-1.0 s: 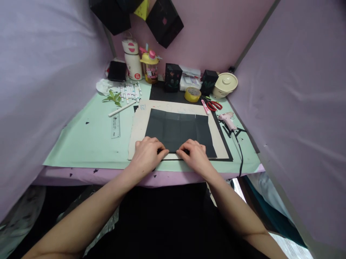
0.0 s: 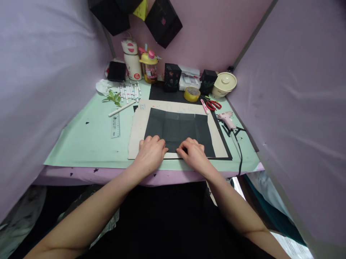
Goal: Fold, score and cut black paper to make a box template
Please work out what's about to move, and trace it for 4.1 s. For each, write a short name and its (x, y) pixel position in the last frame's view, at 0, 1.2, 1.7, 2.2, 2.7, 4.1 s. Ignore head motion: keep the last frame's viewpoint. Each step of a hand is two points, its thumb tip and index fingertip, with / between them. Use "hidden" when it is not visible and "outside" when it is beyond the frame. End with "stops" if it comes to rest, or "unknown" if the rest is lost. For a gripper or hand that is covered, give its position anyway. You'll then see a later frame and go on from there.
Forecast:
left hand: (166, 147)/(162, 150) (168, 149)/(165, 152) (168, 149)/(164, 152) (169, 148)/(163, 153) (168, 147)/(162, 152) (169, 157)/(173, 153)
right hand: (178, 149)/(181, 154) (178, 148)/(179, 153) (184, 146)/(180, 150) (178, 149)/(180, 153) (178, 149)/(181, 154) (186, 148)/(180, 150)

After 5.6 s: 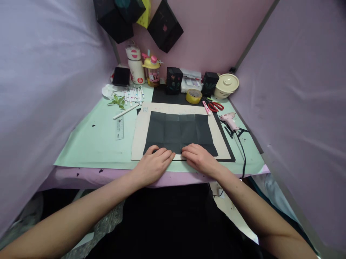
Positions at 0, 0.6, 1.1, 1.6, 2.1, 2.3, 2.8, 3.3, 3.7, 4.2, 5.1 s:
left hand: (168, 160)/(175, 156) (170, 159)/(175, 156) (167, 158)/(168, 157) (163, 157)/(159, 159) (167, 158)/(167, 157) (168, 159)/(170, 156) (166, 159)/(169, 157) (166, 159)/(169, 157) (170, 161)/(174, 154) (176, 164)/(176, 155) (175, 152)/(174, 153)
right hand: (186, 157)/(180, 159) (187, 157)/(181, 158) (188, 158)/(180, 158) (188, 158)/(181, 158) (188, 158)/(181, 159) (187, 159)/(181, 158) (178, 157)/(175, 158) (187, 158)/(182, 158) (190, 157)/(184, 153) (189, 160)/(182, 156) (188, 162)/(185, 152)

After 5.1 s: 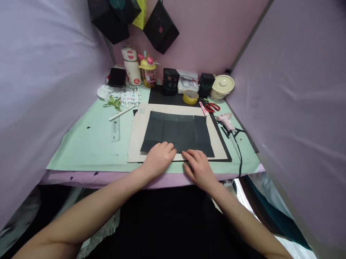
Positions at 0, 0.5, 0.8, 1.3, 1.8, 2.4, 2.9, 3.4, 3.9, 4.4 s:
left hand: (172, 153)/(171, 154) (180, 168)/(178, 152) (180, 170)/(178, 152) (181, 170)/(178, 152) (180, 169)/(178, 152) (156, 161)/(161, 154) (150, 164)/(154, 160) (150, 161)/(152, 160) (151, 155)/(148, 158) (151, 155)/(146, 159)
right hand: (186, 163)/(182, 153) (183, 165)/(180, 153) (183, 165)/(180, 153) (183, 165)/(181, 153) (183, 165)/(180, 153) (185, 165)/(182, 154) (163, 164)/(159, 156) (161, 159)/(159, 160) (164, 152)/(163, 157) (160, 155)/(162, 159)

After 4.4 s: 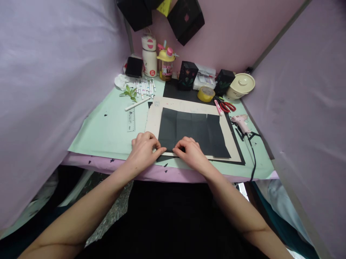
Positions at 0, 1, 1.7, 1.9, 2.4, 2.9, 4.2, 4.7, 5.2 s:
left hand: (165, 148)/(159, 151) (162, 147)/(154, 149) (159, 153)/(165, 153) (159, 154)/(165, 153) (156, 151)/(165, 152) (157, 150)/(166, 150) (161, 154)/(169, 150) stops
right hand: (174, 149)/(176, 154) (175, 149)/(177, 150) (172, 154)/(165, 154) (178, 155)/(170, 155) (181, 156)/(174, 155) (182, 154)/(175, 151) stops

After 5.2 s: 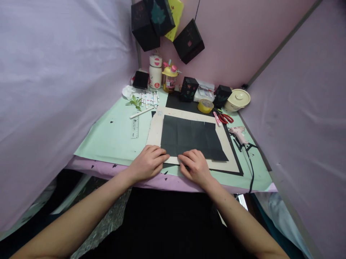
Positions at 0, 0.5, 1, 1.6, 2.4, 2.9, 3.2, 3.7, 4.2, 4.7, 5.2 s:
pink utility knife: (217, 119) (217, 119) (217, 119) (217, 119) (226, 123) (225, 161) (225, 165) (222, 169) (223, 171) (222, 172) (220, 172)
left hand: (162, 161)/(170, 158) (168, 162)/(172, 156) (159, 160)/(161, 156) (173, 156)/(180, 151) (174, 157)/(180, 149) (212, 187)/(207, 163) (210, 184)/(206, 164) (209, 184)/(206, 164) (209, 184)/(206, 165) (213, 187)/(205, 162) (220, 186)/(206, 161)
right hand: (181, 162)/(178, 158) (180, 162)/(177, 159) (181, 162)/(178, 158) (198, 143)/(194, 139) (228, 132)/(232, 129) (233, 174)/(229, 169) (233, 176)/(230, 170) (234, 181)/(226, 171) (235, 182)/(226, 172) (232, 184)/(225, 175) (230, 183)/(223, 175)

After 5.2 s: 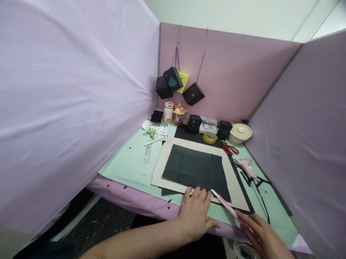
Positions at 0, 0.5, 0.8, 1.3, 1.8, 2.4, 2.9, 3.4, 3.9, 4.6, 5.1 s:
creased black paper sheet: (195, 170) (195, 170) (195, 170) (195, 170) (195, 170) (201, 165) (201, 166) (201, 166) (198, 168) stops
left hand: (225, 223)/(211, 192) (224, 224)/(214, 193) (219, 220)/(213, 194) (217, 216)/(209, 193) (216, 215)/(209, 192) (202, 203)/(210, 194) (201, 203)/(211, 193) (201, 202)/(211, 193) (206, 213)/(213, 193) (211, 216)/(215, 193) (196, 218)/(209, 194)
right hand: (241, 224)/(233, 212) (240, 225)/(232, 213) (243, 223)/(234, 210) (244, 224)/(235, 209) (246, 225)/(234, 208) (244, 224)/(229, 205) (238, 224)/(227, 206) (237, 226)/(225, 207) (241, 226)/(229, 207) stops

